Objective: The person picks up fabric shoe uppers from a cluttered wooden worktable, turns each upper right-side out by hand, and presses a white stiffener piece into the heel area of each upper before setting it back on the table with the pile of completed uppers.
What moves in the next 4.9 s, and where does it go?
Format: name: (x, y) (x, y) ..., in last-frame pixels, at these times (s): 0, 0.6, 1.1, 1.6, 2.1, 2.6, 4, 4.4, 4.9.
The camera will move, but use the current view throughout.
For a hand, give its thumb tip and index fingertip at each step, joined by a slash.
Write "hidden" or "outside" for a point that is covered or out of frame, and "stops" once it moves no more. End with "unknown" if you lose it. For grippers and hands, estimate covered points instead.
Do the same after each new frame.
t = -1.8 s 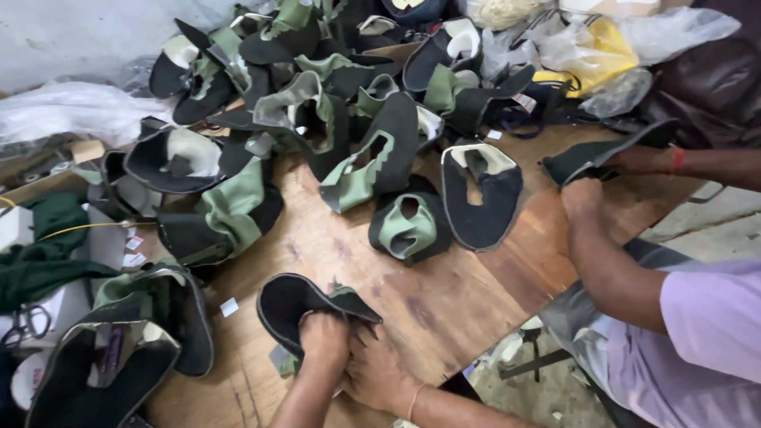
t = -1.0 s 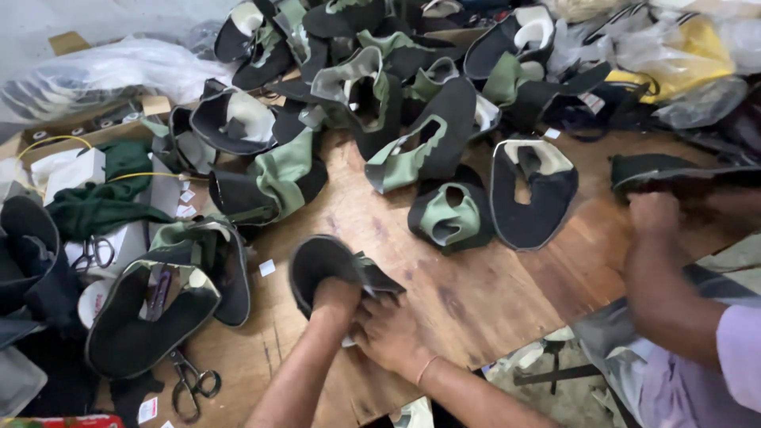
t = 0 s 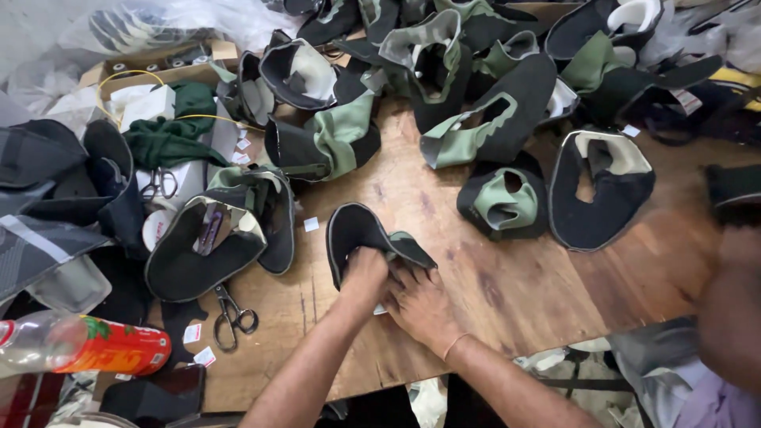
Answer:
black and green shoe upper: (371, 244) (369, 254) (377, 248) (380, 244) (383, 247) (389, 276) (382, 263) (400, 270) (398, 264)
left hand: (380, 271)/(381, 262) (392, 293)/(381, 284) (394, 262)/(389, 265) (391, 260)/(392, 258) (400, 268)/(396, 268) (401, 286)/(405, 264) (399, 292)/(399, 275) (400, 285)/(406, 273) (405, 296)/(405, 291)
right hand: (386, 300)/(389, 279) (385, 306)/(392, 282) (384, 303)/(391, 276) (392, 302)/(397, 285) (384, 325)/(397, 284) (388, 323)/(396, 294) (392, 266)/(400, 260) (416, 275)/(432, 264) (417, 266)/(421, 266)

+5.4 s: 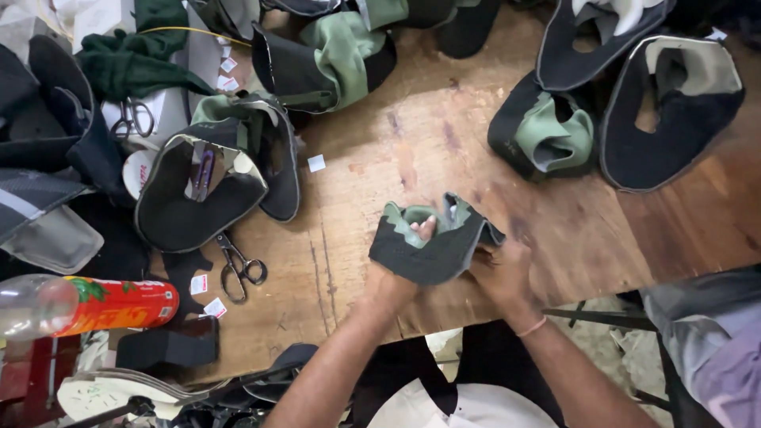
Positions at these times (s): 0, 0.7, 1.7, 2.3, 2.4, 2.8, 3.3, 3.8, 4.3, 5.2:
black and green shoe upper: (433, 243) (433, 256) (422, 238) (415, 222) (418, 219) (420, 231) (424, 221) (417, 209) (413, 202) (407, 203)
left hand: (432, 232)/(428, 219) (445, 284)/(446, 238) (433, 275)/(431, 225) (418, 255)/(419, 215) (425, 259)/(420, 214) (440, 258)/(439, 222) (447, 235)/(416, 208) (404, 215)/(406, 202) (397, 208)/(401, 195) (400, 195)/(397, 198)
right hand: (464, 251)/(465, 232) (462, 290)/(473, 255) (440, 275)/(426, 241) (415, 269)/(431, 231) (435, 268)/(459, 213) (464, 238)/(476, 206) (475, 293)/(491, 280) (435, 232)/(428, 218) (421, 240)/(407, 213) (417, 253)/(409, 227)

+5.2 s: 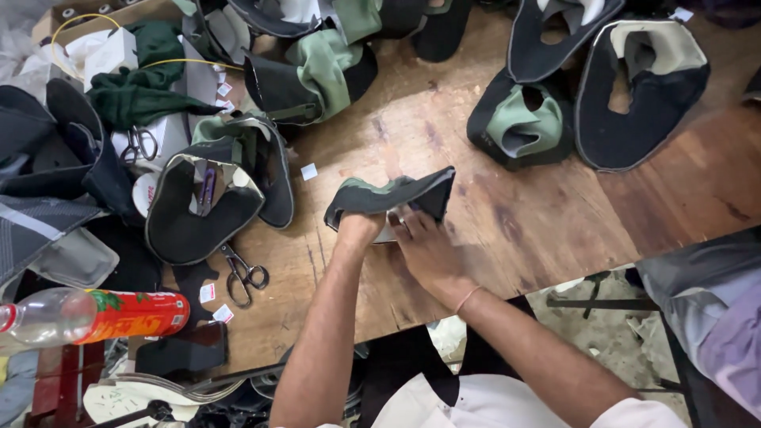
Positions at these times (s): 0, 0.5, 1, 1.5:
left hand: (385, 193)/(383, 196) (384, 198)/(385, 197) (386, 210)/(389, 205) (386, 188)/(396, 181)

